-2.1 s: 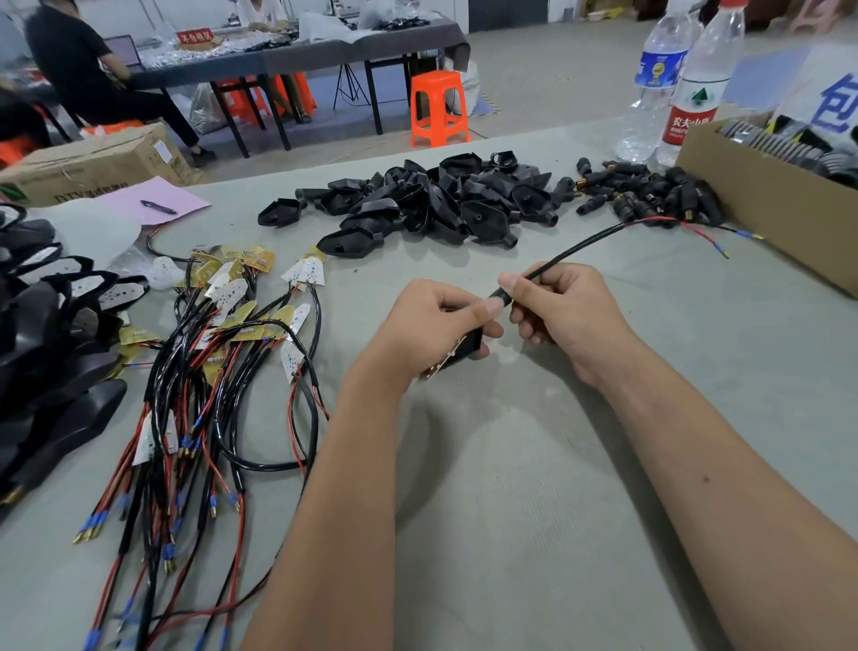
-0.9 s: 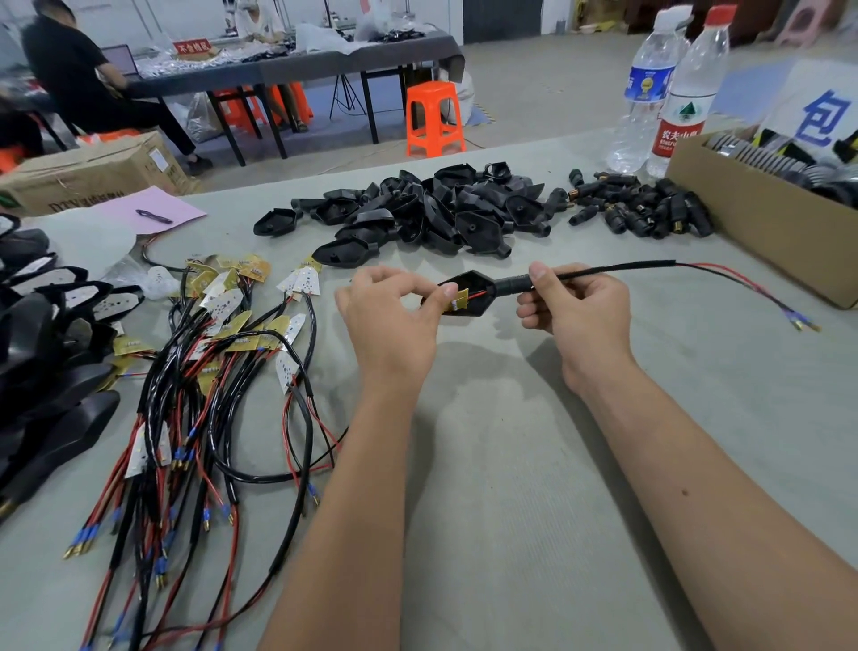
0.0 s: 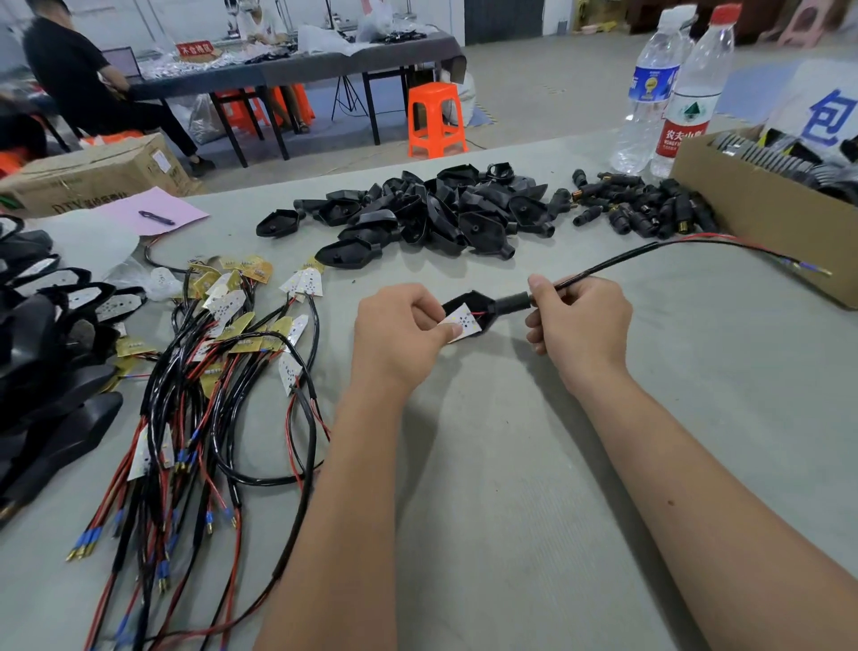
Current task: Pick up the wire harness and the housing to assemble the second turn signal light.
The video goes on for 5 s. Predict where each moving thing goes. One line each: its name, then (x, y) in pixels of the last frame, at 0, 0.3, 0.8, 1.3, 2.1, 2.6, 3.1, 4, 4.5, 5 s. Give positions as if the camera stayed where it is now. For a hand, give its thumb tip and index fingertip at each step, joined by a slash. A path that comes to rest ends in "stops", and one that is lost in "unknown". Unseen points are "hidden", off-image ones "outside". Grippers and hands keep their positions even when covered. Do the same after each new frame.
black turn signal light with white board and cable: (503, 306) (503, 298) (512, 291) (507, 292) (488, 286) (470, 319) (469, 318) outside outside hidden
left hand: (459, 329)/(445, 324) (446, 300)/(441, 297) (449, 303)/(450, 298) (446, 301)/(441, 301) (429, 298)/(423, 298) (412, 295)/(416, 299) (406, 276)/(418, 291) outside outside (236, 359)/(240, 346)
right hand: (538, 275)/(532, 304) (542, 271)/(534, 296) (557, 260)/(543, 288) (540, 263)/(536, 288) (542, 261)/(528, 298) (475, 321)/(474, 314) (470, 329)/(474, 327) outside outside (285, 341)/(293, 349)

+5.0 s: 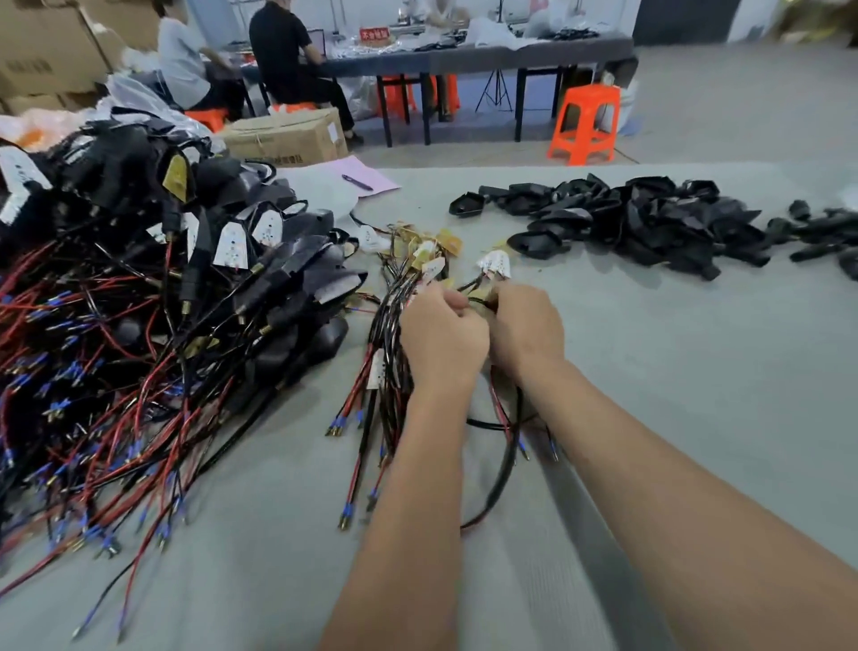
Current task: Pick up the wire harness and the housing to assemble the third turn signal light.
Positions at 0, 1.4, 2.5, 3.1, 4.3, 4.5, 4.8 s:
wire harness with LED board: hidden outside (780, 336) (764, 331) (706, 318) (658, 319) (610, 310)
black plastic turn signal housing: (686, 254) (683, 246) (639, 340) (666, 353) (651, 339) (672, 329) (671, 308)
left hand: (461, 314)/(463, 304) (739, 278)/(700, 271) (616, 365)/(618, 325) (655, 358)/(644, 339) (617, 353)/(627, 339) (630, 338)/(646, 324) (638, 315)/(647, 297)
right hand: (489, 309)/(495, 318) outside (704, 341)/(695, 339) (671, 350)/(691, 346) (788, 337)/(747, 319) (772, 332)/(732, 313) (726, 337)/(722, 306)

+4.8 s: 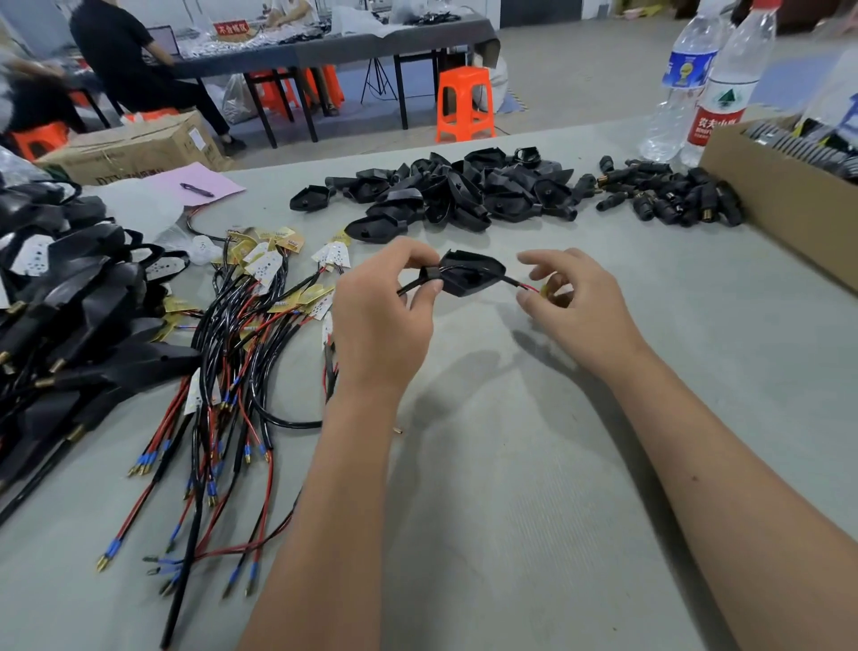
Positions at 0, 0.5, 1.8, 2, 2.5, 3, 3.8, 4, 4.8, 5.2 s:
wire harness with LED board: (413, 285) (397, 323) (450, 283) (443, 302) (460, 312) (451, 310) (448, 309) (449, 306) (456, 302) (456, 305)
black plastic turn signal housing: (468, 273) (441, 312) (507, 273) (493, 289) (514, 294) (519, 287) stops
left hand: (432, 285)/(432, 267) (412, 325)/(410, 315) (477, 283)/(476, 272) (460, 311)/(458, 299) (485, 316)/(479, 306) (481, 318)/(473, 304) (454, 313)/(466, 312) (460, 307)/(467, 310) (456, 305)/(471, 301) (463, 306)/(475, 302)
right hand: (521, 291)/(515, 263) (504, 300)/(535, 306) (563, 261)/(579, 245) (543, 275)/(555, 256) (527, 284)/(535, 276) (536, 276)/(529, 258) (528, 286)/(521, 280) stops

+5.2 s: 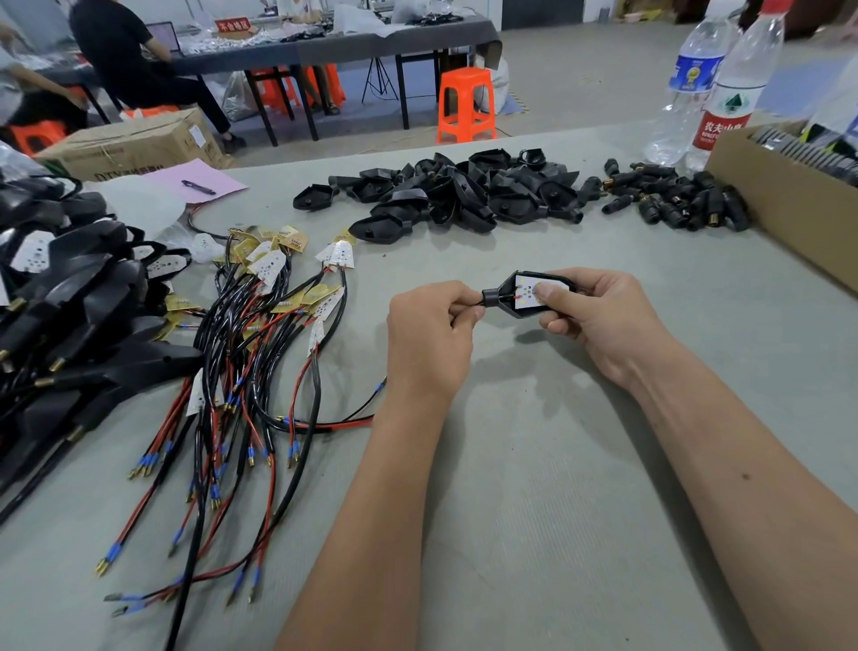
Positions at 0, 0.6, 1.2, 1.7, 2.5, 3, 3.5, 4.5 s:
wire harness with LED board: (463, 307) (457, 317) (459, 311) (458, 266) (553, 272) (593, 317) (505, 349) (460, 383)
black plastic turn signal housing: (532, 293) (538, 298) (543, 298) (571, 287) (554, 385) (570, 418) (484, 469) (448, 505)
black rubber mounting stem: hidden hidden hidden hidden hidden hidden (596, 253) (548, 268)
left hand: (470, 309)/(482, 304) (465, 320)/(469, 315) (466, 314)/(467, 315) (394, 256)/(413, 253) (494, 220)/(523, 231) (621, 231)/(627, 250) (542, 261)/(544, 276) (497, 275)/(518, 300)
right hand: (537, 291)/(530, 282) (540, 297)/(535, 288) (547, 299)/(544, 291) (574, 289)/(592, 290) (570, 313)/(618, 354) (637, 245)/(635, 230) (608, 239)/(600, 239) (558, 267)/(545, 257)

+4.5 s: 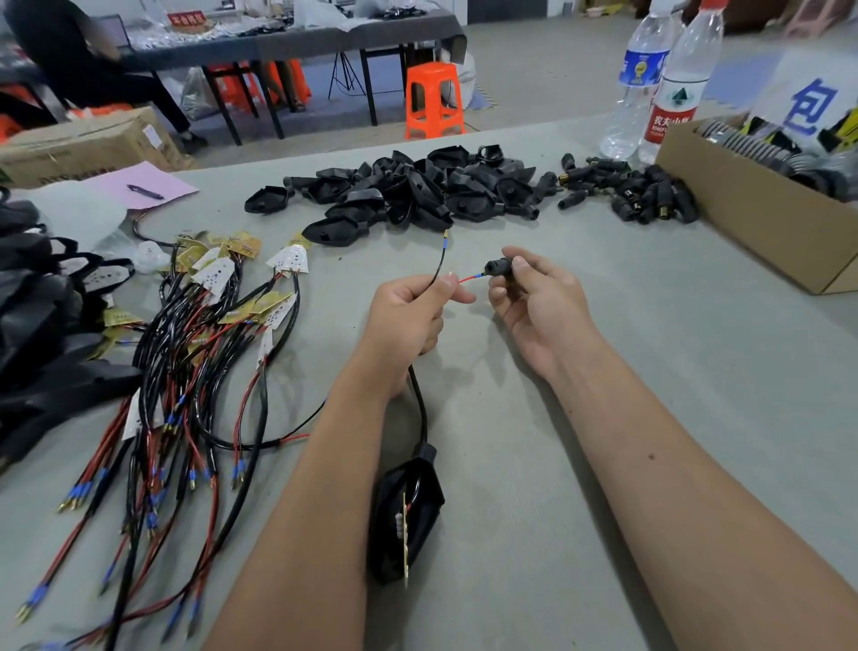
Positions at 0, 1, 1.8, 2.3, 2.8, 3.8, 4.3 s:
wire harness with LED board: (416, 388) (417, 387) (437, 375) (446, 373) (448, 371) (480, 369) (506, 372)
black plastic turn signal housing: (405, 514) (407, 515) (415, 522) (414, 521) (418, 521) (414, 516) (429, 503)
black rubber mounting stem: (501, 267) (497, 266) (474, 272) (490, 263) (472, 272) (494, 270) (491, 271)
left hand: (448, 276)/(470, 301) (448, 280)/(463, 307) (448, 290)/(441, 283) (448, 302)/(447, 288) (447, 288)/(432, 288) (404, 262)/(414, 264) (450, 290)/(460, 295)
right hand: (512, 265)/(499, 256) (508, 263)/(498, 246) (484, 267)/(480, 255) (497, 257)/(493, 247) (485, 257)/(466, 256) (515, 252)/(492, 244) (513, 252)/(486, 249)

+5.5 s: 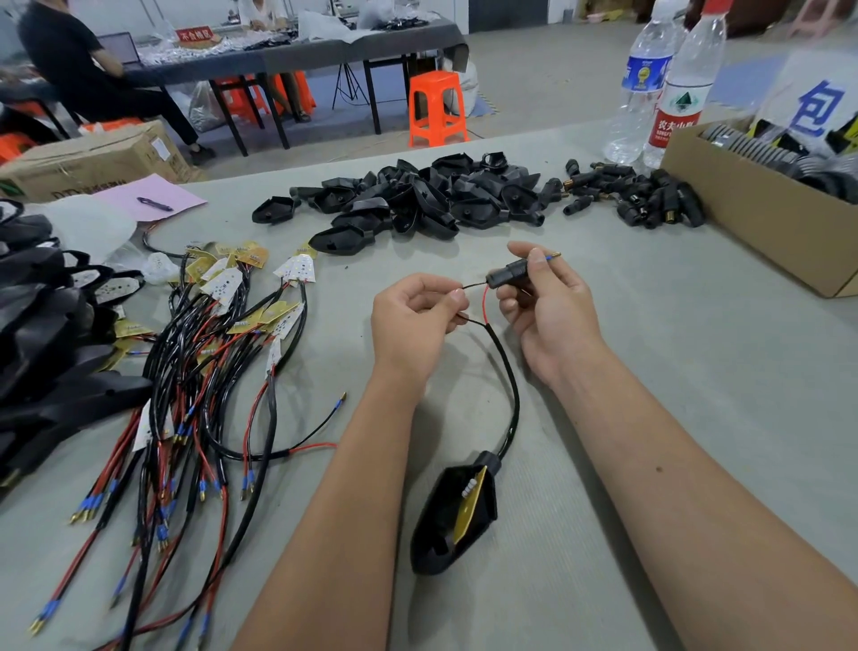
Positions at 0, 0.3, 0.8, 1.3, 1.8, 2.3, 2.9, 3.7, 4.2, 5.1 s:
wire harness with LED board: (509, 372) (509, 376) (513, 374) (507, 377) (503, 374) (494, 377) (473, 374) (439, 351) (440, 355) (450, 305)
black plastic turn signal housing: (454, 514) (452, 515) (454, 516) (453, 513) (456, 511) (454, 511) (424, 505) (429, 491) (429, 476) (411, 416)
black rubber mounting stem: (508, 274) (499, 277) (509, 274) (501, 280) (503, 274) (497, 281) (514, 297) (492, 287) (485, 295) (484, 286)
left hand: (457, 300)/(459, 296) (460, 296)/(460, 291) (463, 309)/(464, 303) (462, 314)/(470, 310) (475, 311)/(470, 307) (477, 299)/(477, 290) (497, 333)/(492, 324) (462, 319)/(468, 319) (471, 323)/(461, 318) (442, 305)/(446, 313)
right hand: (530, 256)/(507, 251) (521, 256)/(498, 253) (528, 252)/(508, 259) (517, 255)/(497, 266) (522, 253)/(502, 260) (515, 252)/(484, 267) (567, 248)/(534, 264) (522, 254)/(514, 252) (525, 254)/(513, 261) (526, 259)/(518, 267)

